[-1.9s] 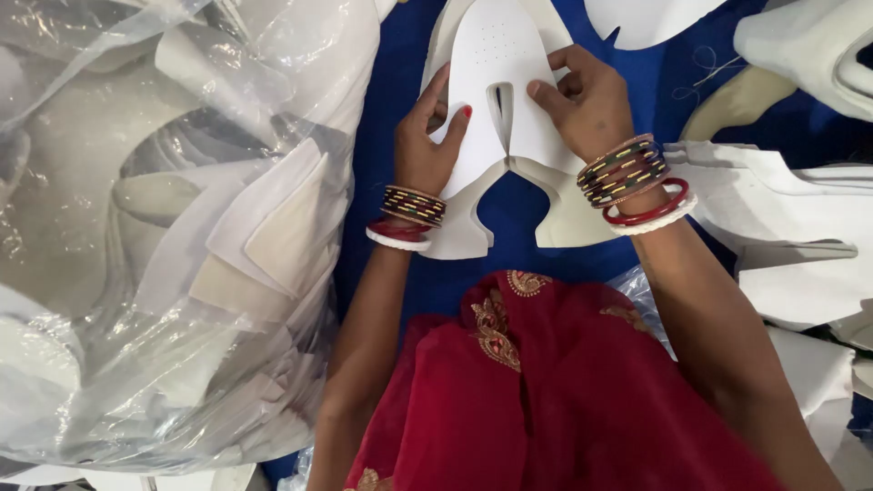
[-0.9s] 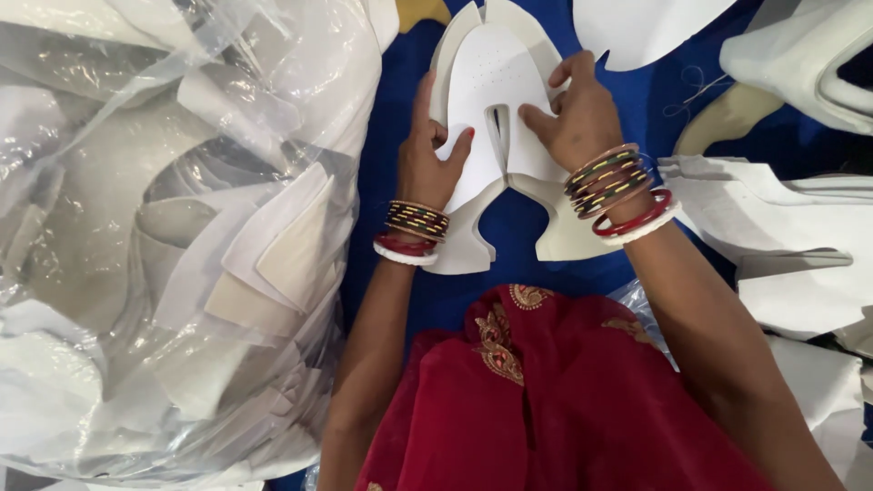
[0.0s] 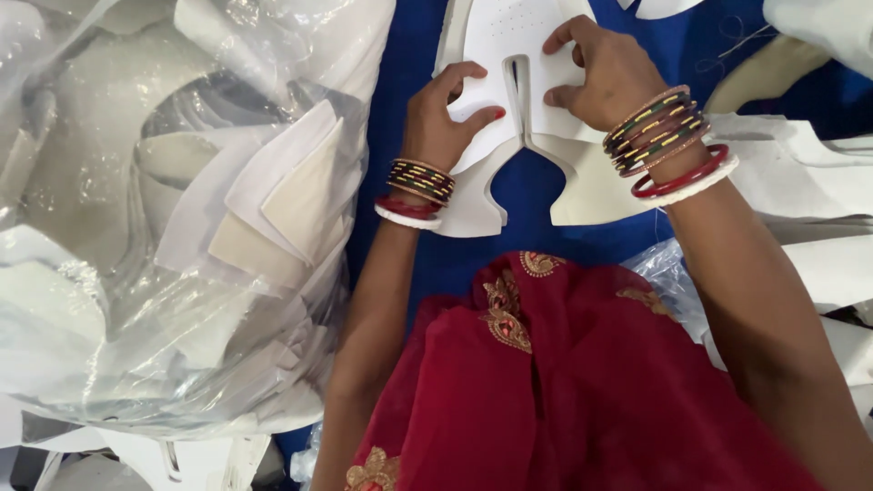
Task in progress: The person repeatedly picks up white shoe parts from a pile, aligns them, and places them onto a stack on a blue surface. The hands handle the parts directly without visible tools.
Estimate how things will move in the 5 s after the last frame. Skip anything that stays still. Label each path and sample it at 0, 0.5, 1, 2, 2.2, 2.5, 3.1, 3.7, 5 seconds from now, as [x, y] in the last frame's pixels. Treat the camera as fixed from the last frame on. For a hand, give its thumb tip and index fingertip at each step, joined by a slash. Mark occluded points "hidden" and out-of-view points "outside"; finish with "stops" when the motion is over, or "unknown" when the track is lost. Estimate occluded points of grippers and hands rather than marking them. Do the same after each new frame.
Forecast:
white perforated shoe vamp piece: [516, 46] [528, 52] [535, 49] outside outside hidden hidden hidden hidden
cream notched shoe lining piece: [662, 7] [662, 7] [662, 7] [645, 12] [636, 66] [507, 41] [498, 44] [599, 200] [599, 200]
white perforated shoe vamp piece: [825, 198] [825, 198] [825, 198] [825, 198] [825, 198] [825, 198] [825, 198] [838, 208] [757, 186]
left hand: [501, 114]/[479, 72] [511, 108]/[485, 66] [520, 108]/[497, 41] [560, 194]/[476, 87] [525, 214]/[459, 130] [469, 167]/[431, 129] [483, 175]/[421, 93] [742, 258]/[772, 231] [834, 286]/[845, 243]
right hand: [546, 102]/[559, 50] [550, 96]/[563, 45] [496, 75]/outside [841, 106]/[824, 82] outside [560, 25]/outside [566, 29]/outside outside outside

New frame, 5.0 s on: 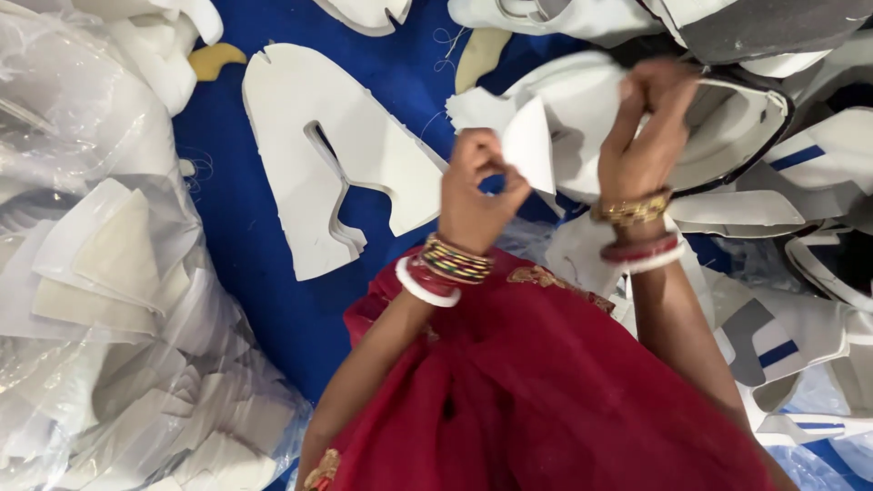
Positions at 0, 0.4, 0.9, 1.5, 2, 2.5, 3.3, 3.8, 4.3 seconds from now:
white perforated shoe vamp piece: [529, 143] [441, 209] [279, 287] [319, 141] [325, 133] [327, 137] [319, 131] [314, 139] [315, 140]
left hand: [523, 173]/[499, 143] [386, 235]/[386, 208] [189, 320]/[218, 297] [277, 182]/[264, 163] [296, 151]/[277, 139] [301, 152]/[277, 139] [300, 151]/[269, 133] [313, 188]/[283, 164] [314, 188]/[284, 162]
right hand: [629, 90]/[635, 80] [644, 69]/[675, 49] [531, 157]/[544, 91] [306, 132]/[313, 108] [314, 112]/[319, 95] [317, 115]/[319, 97] [318, 119]/[327, 99] [332, 158]/[315, 121] [346, 160]/[337, 123]

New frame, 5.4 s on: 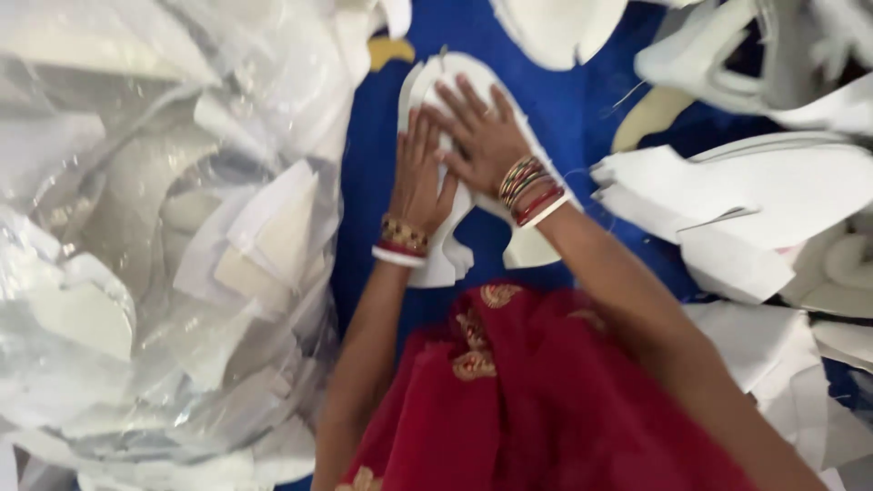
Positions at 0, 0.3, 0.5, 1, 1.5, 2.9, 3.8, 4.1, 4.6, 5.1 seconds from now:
white perforated shoe vamp piece: [454, 116] [454, 127] [480, 143] [480, 143] [480, 143] hidden hidden hidden hidden hidden
cream notched shoe lining piece: [559, 27] [559, 27] [559, 27] outside outside [455, 122] [453, 102] stops
white perforated shoe vamp piece: [764, 202] [764, 202] [764, 202] [764, 202] [764, 202] [764, 202] [734, 177] [742, 191] [745, 171] [735, 178]
left hand: [455, 164]/[432, 114] [452, 190]/[431, 143] [420, 194]/[387, 139] [481, 197]/[457, 138] [561, 200]/[507, 113] [490, 169]/[464, 111] [686, 212]/[703, 191] [811, 245]/[783, 187] [797, 223]/[793, 179] [779, 201]/[773, 189]
right hand: [438, 154]/[426, 104] [447, 168]/[448, 103] [530, 88]/[530, 39] [578, 39]/[588, 33] outside [496, 161]/[505, 114] [797, 186]/outside [857, 257]/outside [823, 211]/[860, 190] [823, 199]/[835, 193]

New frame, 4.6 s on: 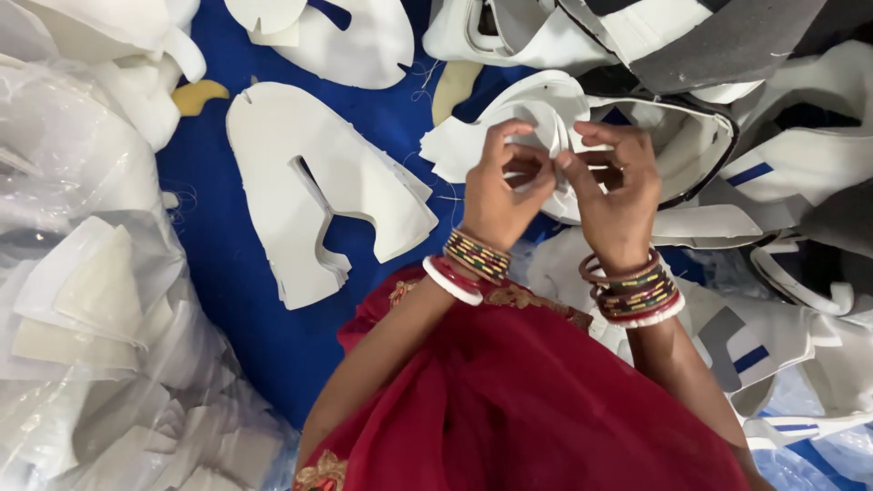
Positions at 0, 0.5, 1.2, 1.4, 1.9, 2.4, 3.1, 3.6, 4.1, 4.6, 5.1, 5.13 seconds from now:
white perforated shoe vamp piece: [543, 134] [541, 141] [394, 255] [250, 335] [314, 215] [307, 162] [301, 204] [296, 170] [310, 167] stops
left hand: [555, 172]/[537, 137] [533, 159]/[529, 149] [328, 300]/[328, 303] [157, 403]/[166, 397] [234, 333]/[181, 302] [261, 242]/[246, 213] [215, 236]/[119, 219] [235, 194]/[223, 177] [274, 184]/[252, 173] stops
right hand: [563, 157]/[579, 131] [567, 145]/[575, 137] [615, 101]/[619, 88] [611, 125]/[597, 113] [343, 279]/[270, 233] [288, 188]/[295, 158] [239, 219]/[226, 201] [284, 175]/[289, 158] [297, 158]/[305, 147] stops

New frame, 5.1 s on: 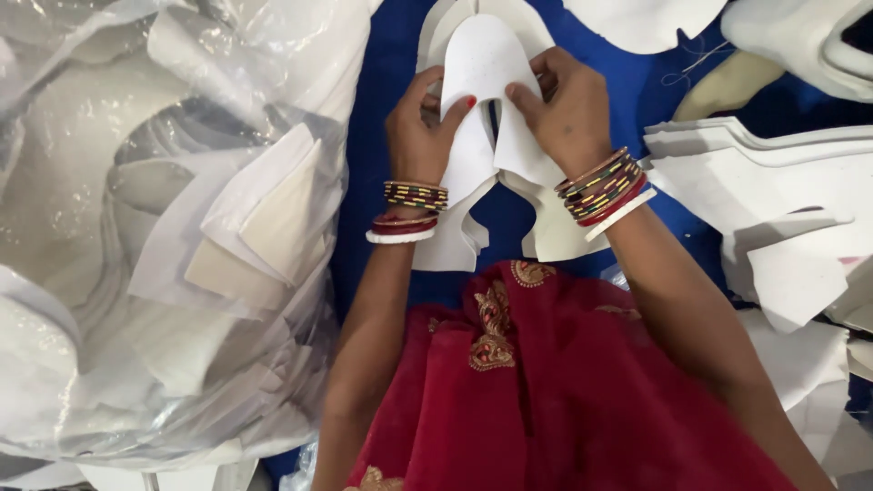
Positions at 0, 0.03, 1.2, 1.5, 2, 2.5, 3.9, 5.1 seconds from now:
white perforated shoe vamp piece: [488, 85] [489, 83] [487, 90] [487, 89] [484, 88] [485, 74] [573, 223] hidden
cream notched shoe lining piece: [641, 19] [641, 19] [641, 19] [641, 19] [641, 19] [641, 19] [752, 336] [476, 122]
left hand: [472, 101]/[444, 70] [471, 101]/[444, 68] [459, 125]/[439, 95] [463, 148]/[449, 118] [469, 144]/[448, 116] [501, 135]/[474, 62] [581, 384]/[619, 265] [447, 240]/[453, 264]
right hand: [511, 85]/[533, 73] [511, 86]/[533, 74] [507, 98]/[536, 88] [514, 136]/[526, 93] [512, 132]/[522, 90] [484, 122]/[483, 46] unknown

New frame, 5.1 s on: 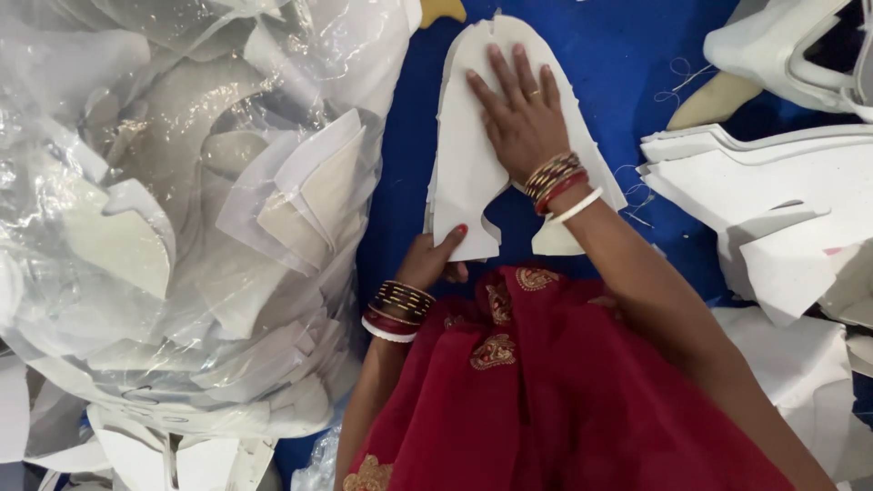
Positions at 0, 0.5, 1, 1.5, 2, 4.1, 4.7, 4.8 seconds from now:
cream notched shoe lining piece: [488, 116] [496, 103] [585, 82] stops
white perforated shoe vamp piece: [805, 194] [805, 194] [805, 194] [804, 218] [822, 171] [478, 71] [494, 90] [495, 95]
left hand: [462, 229]/[467, 256] [495, 177]/[466, 132] [473, 171]/[449, 107] [813, 251]/[810, 210] [869, 197]/[850, 196] [428, 122]/[396, 83] [471, 105]/[452, 79] [473, 105]/[452, 80]
right hand: [486, 110]/[494, 55] [472, 120]/[464, 65] [760, 176]/[821, 144] [845, 224]/outside outside [522, 73]/[542, 49] [523, 96]/[529, 86] [523, 96]/[530, 84]

